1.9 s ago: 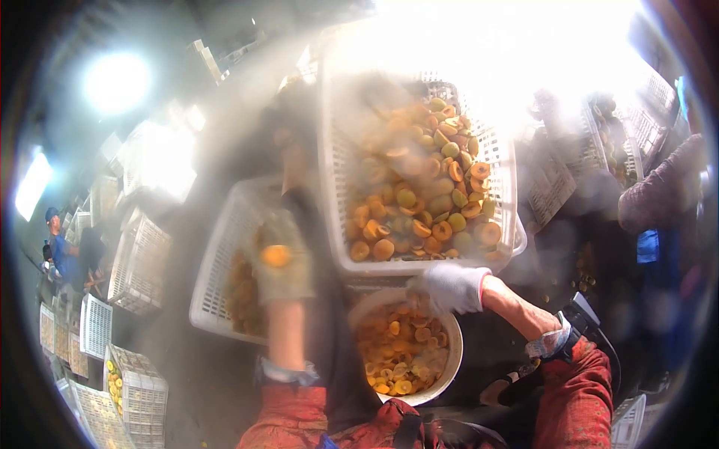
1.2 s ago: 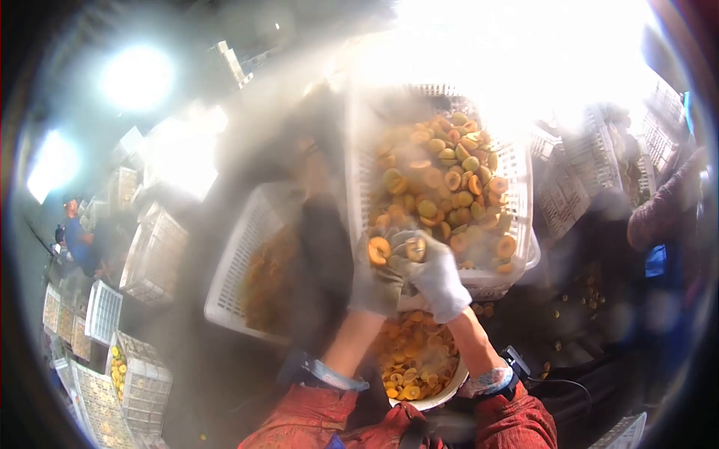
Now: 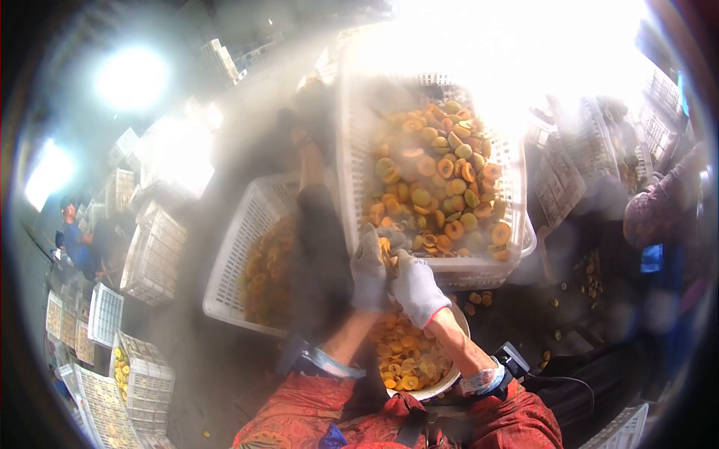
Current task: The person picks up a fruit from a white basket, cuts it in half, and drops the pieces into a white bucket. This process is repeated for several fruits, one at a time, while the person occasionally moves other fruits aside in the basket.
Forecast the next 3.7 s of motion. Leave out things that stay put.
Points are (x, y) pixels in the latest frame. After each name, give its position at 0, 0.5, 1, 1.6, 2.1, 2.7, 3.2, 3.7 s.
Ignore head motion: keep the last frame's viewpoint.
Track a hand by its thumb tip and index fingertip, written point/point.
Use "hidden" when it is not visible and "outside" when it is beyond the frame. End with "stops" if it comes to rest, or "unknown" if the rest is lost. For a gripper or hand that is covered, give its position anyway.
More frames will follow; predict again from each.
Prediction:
yellow peach half: (384, 248) (394, 252) (389, 271) (309, 249) hidden hidden hidden hidden
yellow peach half: hidden hidden hidden hidden hidden hidden (383, 227) (372, 260)
left hand: (382, 235)/(392, 230) (382, 226)/(401, 232) (377, 229)/(399, 251) (293, 230)/(315, 217) (353, 232)/(373, 229) (344, 236)/(356, 235) (379, 237)/(396, 236) (349, 228)/(368, 224)
right hand: (399, 275)/(400, 262) (397, 283)/(403, 271) (403, 306)/(403, 295) (449, 324)/(439, 320) (405, 231)/(407, 232) (366, 240)/(381, 237) (398, 252)/(391, 235) (383, 289)/(386, 272)

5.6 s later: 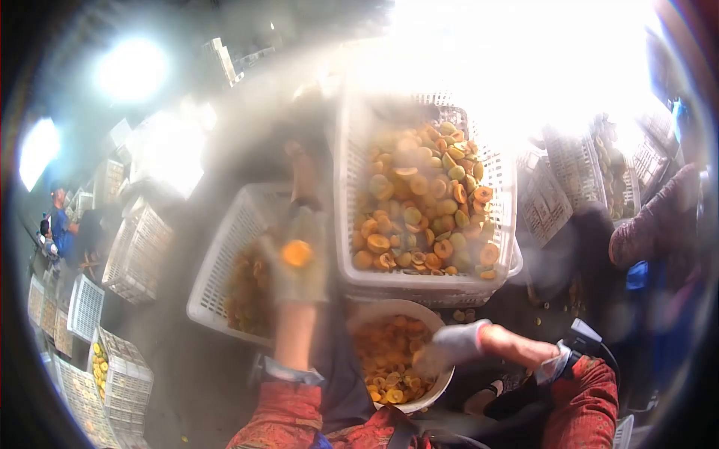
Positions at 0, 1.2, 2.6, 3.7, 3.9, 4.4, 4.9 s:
small pitting knife: hidden (450, 203) (393, 273) (374, 284) (371, 290) (369, 298) (378, 302)
yellow peach half: hidden hidden (373, 259) (360, 274) (356, 280) (355, 284) (366, 287)
left hand: (266, 236)/(295, 215) (376, 252)/(387, 247) (364, 247)/(378, 242) (343, 247)/(362, 252) (338, 250)/(358, 254) (338, 245)/(362, 272) (351, 250)/(375, 281)
right hand: (439, 358)/(433, 354) (441, 219)/(441, 218) (388, 288)/(399, 275) (378, 296)/(382, 286) (376, 302)/(378, 288) (367, 322)/(370, 308) (380, 322)/(387, 313)

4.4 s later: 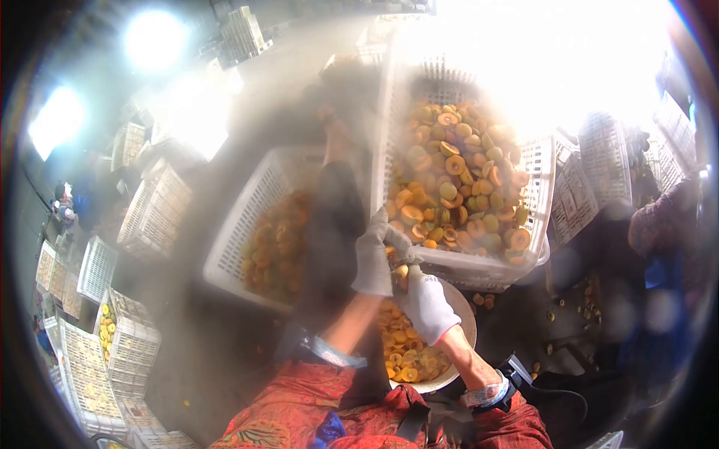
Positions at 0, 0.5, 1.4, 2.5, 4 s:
small pitting knife: (401, 271) (411, 275) (423, 300) (462, 192) (470, 233)
yellow peach half: (391, 254) (402, 257) (413, 293) hidden hidden
left hand: (377, 211)/(400, 241) (390, 217)/(412, 253) (406, 236)/(405, 257) (392, 218)/(393, 209) (439, 239)/(437, 221)
right hand: (397, 295)/(401, 281) (411, 296)/(418, 287) (434, 316)/(429, 306) (446, 196)/(439, 200) (452, 245)/(450, 234)

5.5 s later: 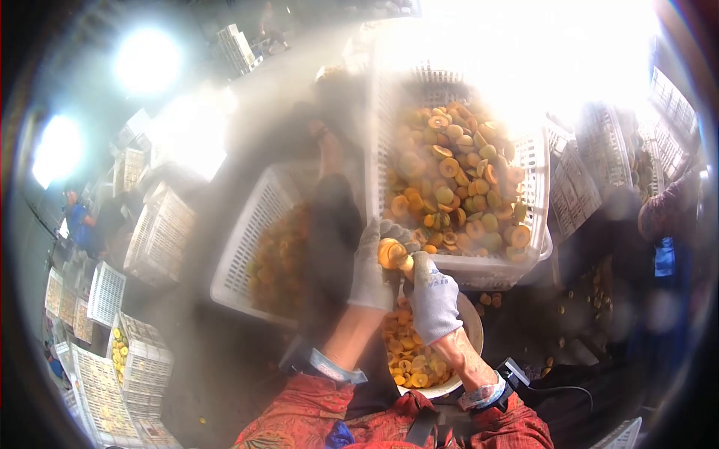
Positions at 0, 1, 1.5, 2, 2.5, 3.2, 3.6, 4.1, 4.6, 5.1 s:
small pitting knife: (406, 263) (422, 283) (420, 285) (428, 294) (417, 296) (408, 302) (406, 301) (413, 292) (410, 283) (408, 297)
yellow peach half: (390, 253) (415, 271) (405, 270) (412, 287) (402, 284) (401, 290) (397, 293) (393, 275) (393, 277) (394, 284)
left hand: (378, 225)/(390, 228) (409, 250)/(414, 248) (396, 237)/(411, 244) (407, 246)/(414, 260) (391, 247)/(401, 262) (392, 249)/(409, 264) (390, 241)/(399, 268) (380, 235)/(388, 247) (377, 235)/(387, 244) (379, 234)/(399, 245)
right hand: (409, 280)/(415, 268) (433, 298)/(430, 276) (408, 302)/(409, 299) (424, 294)/(431, 276) (407, 308)/(413, 294) (405, 312)/(413, 293) (407, 318)/(415, 293) (409, 306)/(415, 283) (414, 300)/(419, 287) (403, 317)/(408, 302)

